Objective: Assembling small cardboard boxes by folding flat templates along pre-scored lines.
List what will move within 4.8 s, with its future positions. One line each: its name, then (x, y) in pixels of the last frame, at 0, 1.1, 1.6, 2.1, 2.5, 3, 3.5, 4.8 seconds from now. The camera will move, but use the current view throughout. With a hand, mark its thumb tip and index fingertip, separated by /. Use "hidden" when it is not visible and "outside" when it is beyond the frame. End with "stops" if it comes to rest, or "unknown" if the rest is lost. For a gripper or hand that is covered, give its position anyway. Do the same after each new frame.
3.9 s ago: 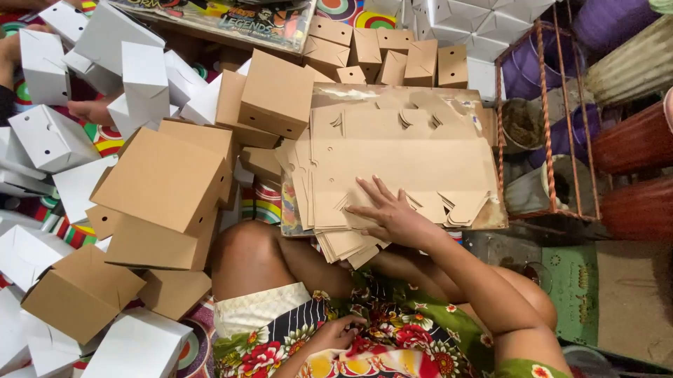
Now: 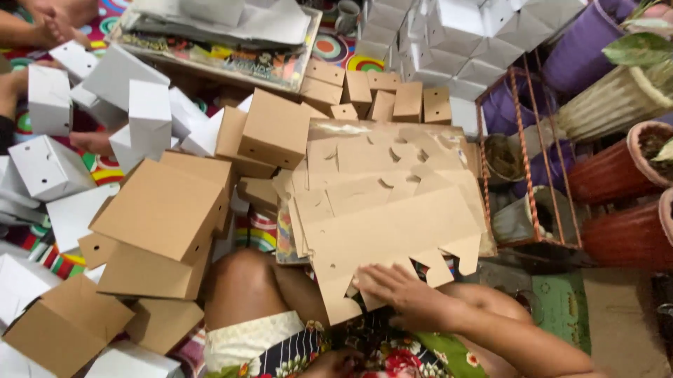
brown cardboard box template: (391, 247) (395, 239) (393, 242) (395, 238) (397, 239) (401, 229) (403, 227) (399, 222)
left hand: (354, 362)/(365, 358) (340, 345)/(352, 338) (301, 315)/(302, 296) (296, 276)/(292, 264) (303, 268)/(304, 258) (325, 260)/(323, 254) (334, 260)/(333, 256) (350, 258)/(352, 258)
right hand: (403, 314)/(358, 279) (387, 241)/(384, 241) (389, 244)/(392, 248) (386, 242)/(394, 251) (383, 244)/(379, 243) (378, 245)/(374, 244) (379, 241)/(376, 243) (431, 290)/(434, 264)

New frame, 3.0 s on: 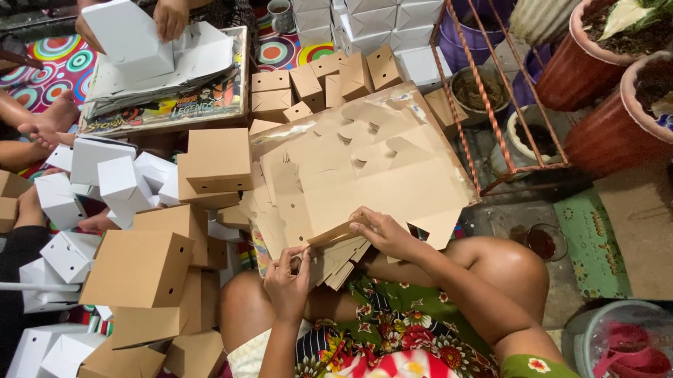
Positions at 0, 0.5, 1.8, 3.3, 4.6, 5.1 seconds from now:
brown cardboard box template: (373, 204) (374, 202) (373, 197) (339, 206) (373, 233) (348, 308)
left hand: (307, 255)/(304, 250) (314, 252)/(311, 249) (334, 246)/(334, 245) (299, 285)/(293, 268) (345, 286)/(325, 261) (331, 348)/(331, 345)
right hand: (354, 227)/(353, 226) (354, 222)/(354, 225) (423, 254)/(419, 228) (383, 178)/(371, 180) (446, 280)/(435, 282) (412, 322)/(404, 324)

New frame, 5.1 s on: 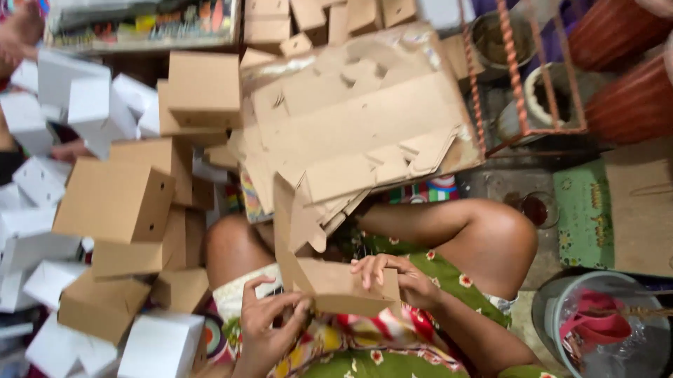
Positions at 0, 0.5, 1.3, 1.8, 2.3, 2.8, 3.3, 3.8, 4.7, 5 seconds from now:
brown cardboard box template: (326, 268) (321, 323) (323, 315) (322, 316) (313, 311) (306, 307) (308, 306) (301, 300) (302, 295) (301, 294)
left hand: (307, 305)/(307, 302) (305, 367)/(312, 358) (300, 338)/(307, 324) (283, 330)/(293, 315) (274, 334)/(279, 331) (272, 341)/(276, 342) (281, 341)/(283, 342) (298, 333)/(297, 333) (293, 317)/(297, 322) (295, 314)/(299, 319)
right hand: (391, 283)/(382, 285) (403, 370)/(398, 366) (366, 338)/(363, 333) (374, 339)/(364, 334) (377, 318)/(370, 315) (354, 303)/(356, 301) (351, 304)/(346, 298) (340, 322)/(324, 302) (336, 325)/(336, 322) (334, 324)/(331, 319)

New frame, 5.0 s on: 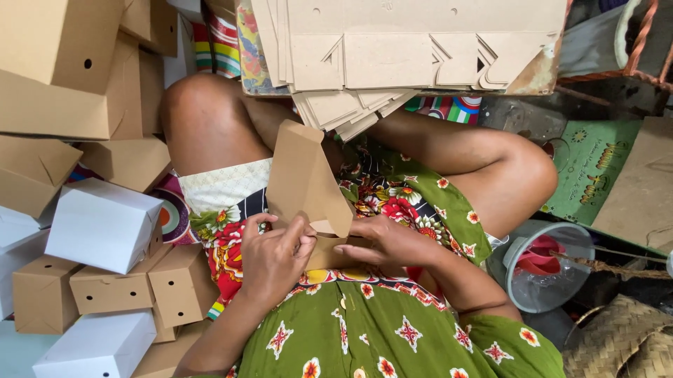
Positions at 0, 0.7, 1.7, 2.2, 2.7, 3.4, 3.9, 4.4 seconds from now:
brown cardboard box template: (310, 208) (309, 209) (403, 14) (388, 12) (382, 3) outside (396, 17) (301, 197)
left hand: (301, 229)/(305, 237) (297, 243)/(307, 244) (254, 225)/(249, 195) (269, 230)/(272, 201) (278, 227)/(284, 202) (286, 231)/(298, 211) (287, 233)/(300, 214) (226, 243)/(230, 214)
right hand: (342, 250)/(336, 241) (349, 252)/(335, 234) (442, 97)/(425, 60) (417, 90)/(422, 76) (410, 91)/(424, 73) (408, 84)/(426, 56) (399, 99)/(408, 89) (276, 256)/(278, 237)

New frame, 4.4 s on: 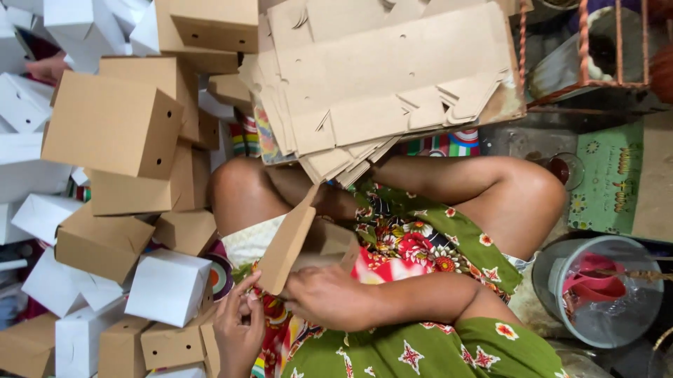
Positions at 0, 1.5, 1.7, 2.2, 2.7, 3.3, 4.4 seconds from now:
brown cardboard box template: (307, 250) (275, 308) (274, 309) (272, 312) (275, 309) (289, 296) (309, 277)
left hand: (254, 302)/(253, 275) (249, 314)/(237, 292) (247, 312)/(238, 292) (246, 310)/(241, 294) (247, 309)/(241, 296) (266, 304)/(259, 282) (272, 295)/(275, 268)
right hand: (293, 304)/(293, 287) (301, 264)/(283, 251) (301, 263)/(282, 250) (296, 260)/(283, 254) (314, 290)/(289, 256) (311, 299)/(286, 284) (293, 310)/(279, 298)

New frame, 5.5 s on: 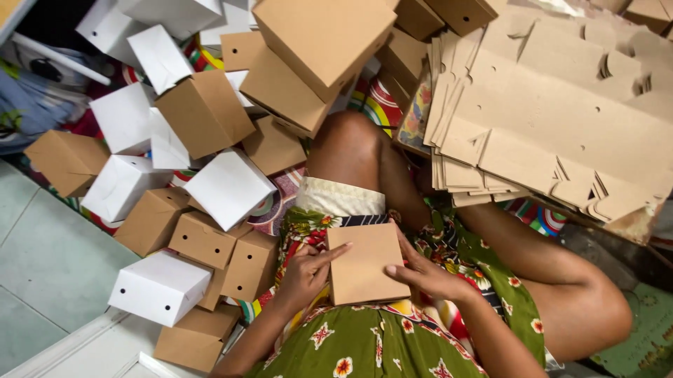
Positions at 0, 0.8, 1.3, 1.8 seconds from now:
brown cardboard box template: (367, 264) (224, 184) stops
left hand: (328, 263)/(348, 247) (291, 256)/(307, 252) (327, 257)/(340, 252) (349, 251)/(360, 249)
right hand: (389, 271)/(391, 225) (314, 214)/(303, 199) (472, 201)/(478, 178) (485, 196)/(496, 143)

